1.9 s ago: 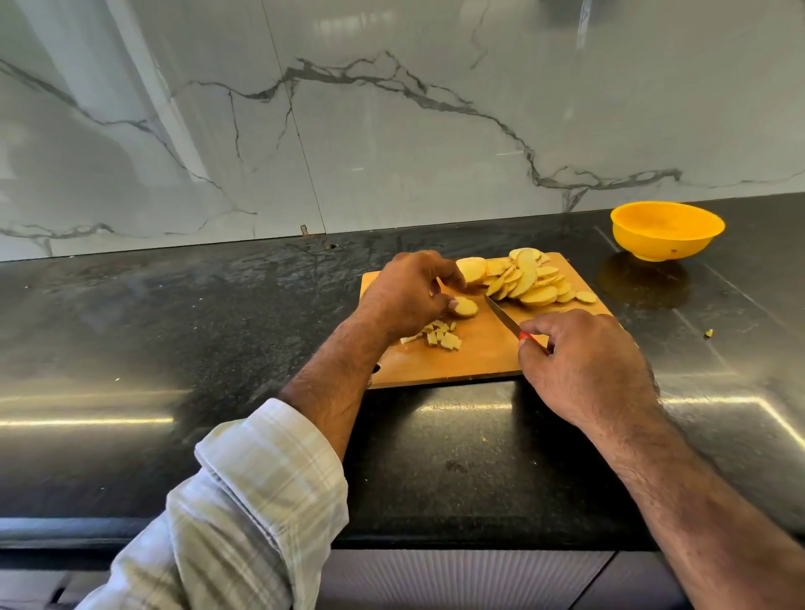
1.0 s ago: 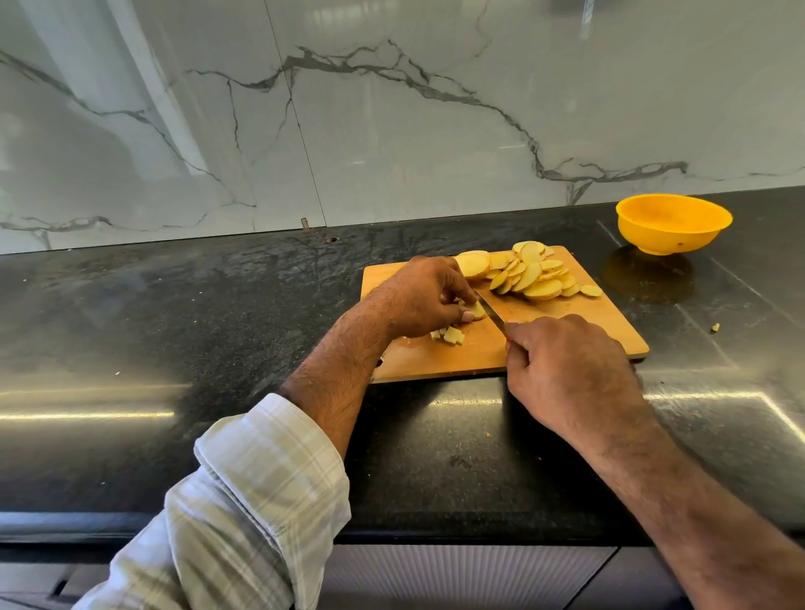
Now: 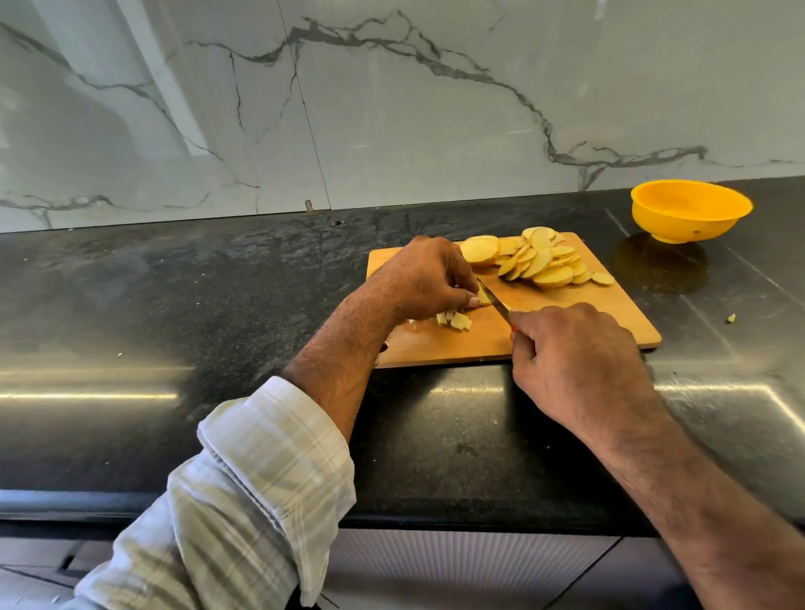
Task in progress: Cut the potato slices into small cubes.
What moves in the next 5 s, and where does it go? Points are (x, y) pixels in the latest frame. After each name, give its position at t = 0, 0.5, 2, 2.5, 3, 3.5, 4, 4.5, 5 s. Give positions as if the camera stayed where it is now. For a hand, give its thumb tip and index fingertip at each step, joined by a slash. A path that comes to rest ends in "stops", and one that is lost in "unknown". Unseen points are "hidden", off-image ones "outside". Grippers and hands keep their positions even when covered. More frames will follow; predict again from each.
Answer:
small knife with red handle: (507, 316) (499, 309) (479, 305) (537, 282) (549, 277) (552, 278) (537, 284) (534, 308) (537, 307)
left hand: (475, 295)/(476, 289) (472, 296)/(473, 289) (465, 295)/(466, 293) (507, 299)/(489, 280) (486, 274)/(486, 260) (473, 285)/(506, 283) (472, 297)/(496, 278) (479, 300)/(482, 278) (487, 307)/(499, 279)
right hand: (505, 323)/(507, 311) (494, 328)/(496, 322) (479, 332)/(482, 317) (540, 292)/(538, 270) (551, 286)/(549, 265) (553, 284)/(553, 264) (541, 294)/(540, 273) (535, 315)/(531, 297) (540, 312)/(535, 296)

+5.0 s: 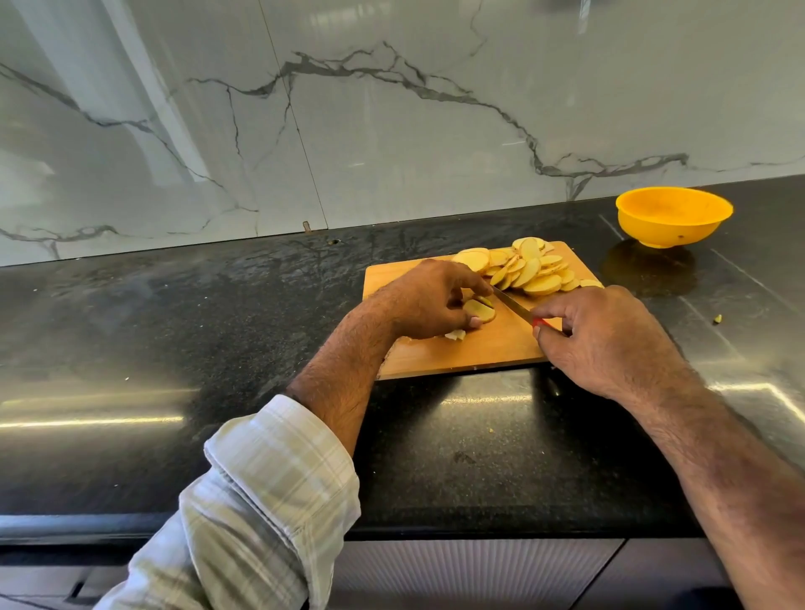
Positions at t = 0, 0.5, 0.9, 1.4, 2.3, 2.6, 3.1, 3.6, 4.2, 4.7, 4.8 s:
small knife with red handle: (527, 316) (524, 318) (523, 316) (520, 317) (504, 328) (506, 331) (500, 324) (477, 314) (486, 328) (489, 321) (502, 317)
left hand: (480, 318)/(491, 290) (496, 303)/(476, 290) (488, 310)/(472, 292) (481, 308)/(476, 294) (479, 307)/(478, 301) (477, 310)/(483, 301) (467, 310)/(472, 303) (466, 310)/(471, 305) (453, 309)/(464, 305) (461, 308)/(464, 303) (457, 302)/(461, 295)
right hand: (530, 321)/(525, 305) (524, 324)/(520, 304) (525, 321)/(520, 303) (517, 321)/(512, 305) (504, 344)/(509, 343) (500, 357)/(510, 348) (494, 343)/(500, 340) (478, 366)/(478, 331) (484, 352)/(490, 347) (484, 332)/(486, 323) (501, 326)/(505, 318)

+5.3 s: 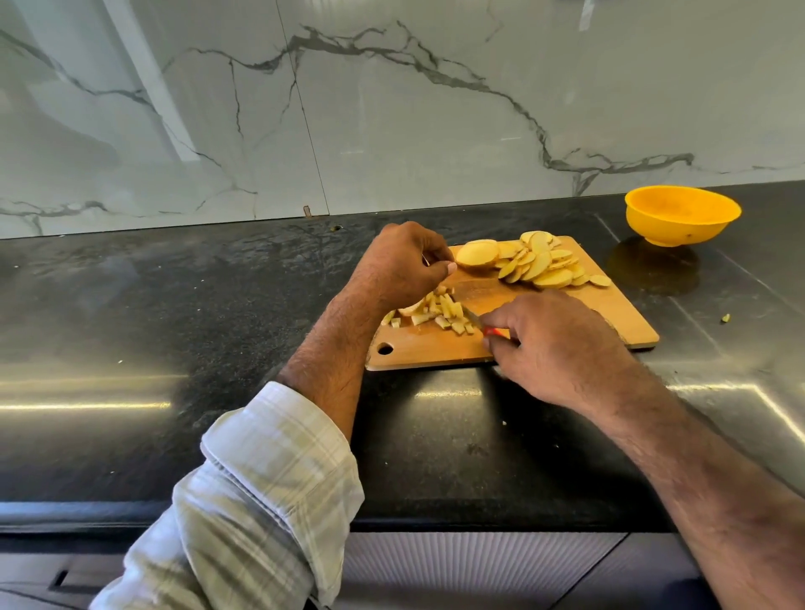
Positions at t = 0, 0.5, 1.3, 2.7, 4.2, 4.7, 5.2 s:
small knife with red handle: (481, 325) (493, 314) (505, 307) (533, 291) (508, 294) (501, 289) (508, 287)
thick potato slice: hidden hidden (481, 260) (472, 256) (471, 273) stops
left hand: (449, 261)/(452, 259) (444, 259)/(444, 257) (447, 250)/(448, 238) (480, 268)/(477, 240) (451, 270)/(462, 265) (447, 268)/(462, 264) (462, 262)/(466, 255)
right hand: (481, 332)/(476, 314) (488, 324)/(486, 299) (502, 319)/(499, 299) (535, 299)/(532, 283) (505, 304)/(511, 304) (507, 323)/(507, 303) (512, 288)/(514, 292)

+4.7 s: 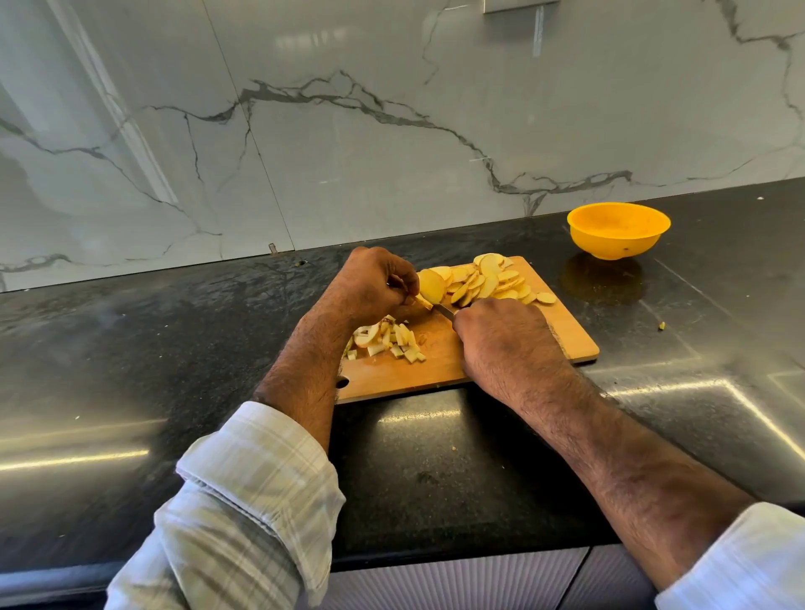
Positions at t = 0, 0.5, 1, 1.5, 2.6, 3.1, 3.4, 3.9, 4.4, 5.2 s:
small knife with red handle: (449, 314) (454, 313) (469, 330) (476, 344) (454, 337) (456, 336) (448, 322) (459, 348) (443, 331) (450, 352)
thick potato slice: (421, 301) (422, 296) (430, 323) (438, 325) stops
left hand: (402, 297)/(415, 292) (414, 290)/(417, 284) (424, 317)/(426, 309) (441, 328)/(435, 311) (443, 329)/(433, 316) (443, 327)/(440, 316) (441, 329)/(441, 318) (437, 332)/(435, 321) (436, 331)/(435, 323) (434, 332)/(427, 330)
right hand: (457, 348)/(457, 328) (457, 313)/(461, 317) (464, 342)/(475, 326) (475, 361)/(474, 335) (460, 380)/(464, 365) (457, 378)/(463, 356) (449, 384)/(454, 351) (452, 392)/(462, 370) (441, 390)/(448, 358) (447, 393)/(456, 368)

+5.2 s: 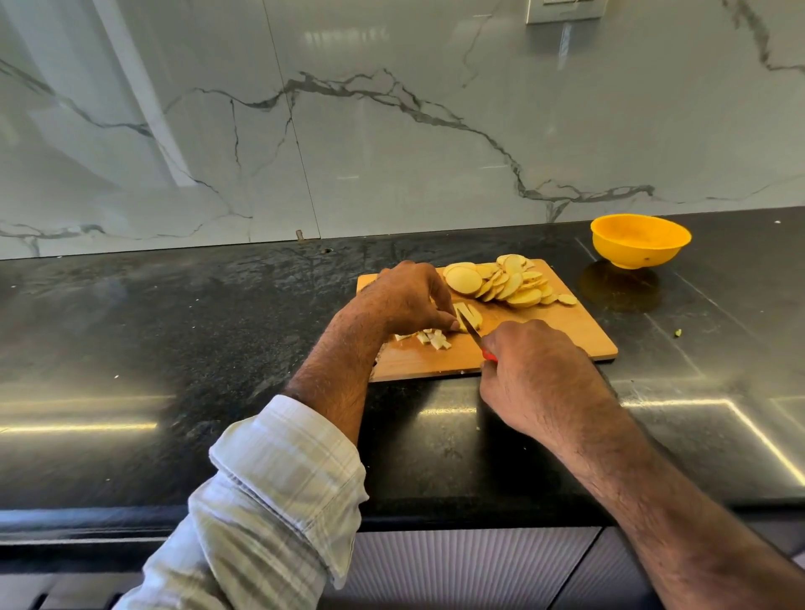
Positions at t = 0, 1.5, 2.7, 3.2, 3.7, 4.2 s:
small knife with red handle: (478, 340) (458, 327) (458, 335) (462, 337) (470, 340) (471, 344)
left hand: (460, 322)/(453, 320) (446, 319)/(446, 319) (444, 315)/(443, 318) (443, 320)/(443, 321) (460, 330)/(446, 329) (458, 324)/(444, 326)
right hand: (474, 377)/(482, 355) (457, 366)/(466, 342) (453, 372)/(466, 349) (462, 374)/(473, 350) (465, 367)/(473, 341) (467, 375)/(474, 347)

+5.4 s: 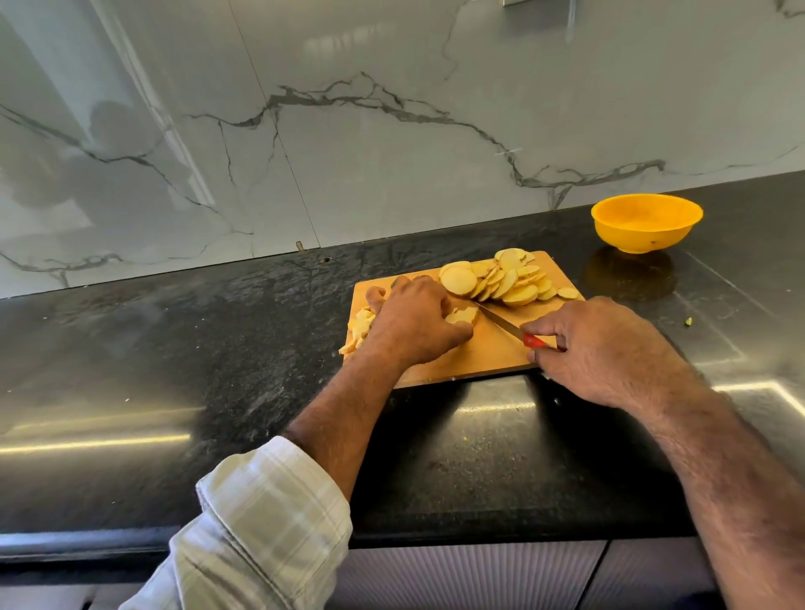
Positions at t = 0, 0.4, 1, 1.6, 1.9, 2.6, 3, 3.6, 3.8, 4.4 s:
small knife with red handle: (519, 333) (518, 332) (529, 337) (513, 339) (518, 343) (510, 339) (516, 341) (513, 342) (515, 344) (506, 347)
left hand: (469, 321)/(449, 314) (475, 328)/(440, 323) (467, 333)/(464, 308) (440, 324)/(431, 319) (447, 323)/(445, 320) (468, 312)/(467, 310) (459, 299)/(455, 304) (464, 306)/(460, 308) (481, 325)/(460, 313) (470, 322)/(460, 309)
right hand: (522, 348)/(513, 320) (519, 346)/(514, 318) (529, 354)/(525, 320) (507, 352)/(508, 321) (515, 356)/(513, 324) (509, 353)/(506, 325) (516, 355)/(512, 326) (515, 357)/(510, 332) (516, 356)/(511, 332) (502, 363)/(504, 333)

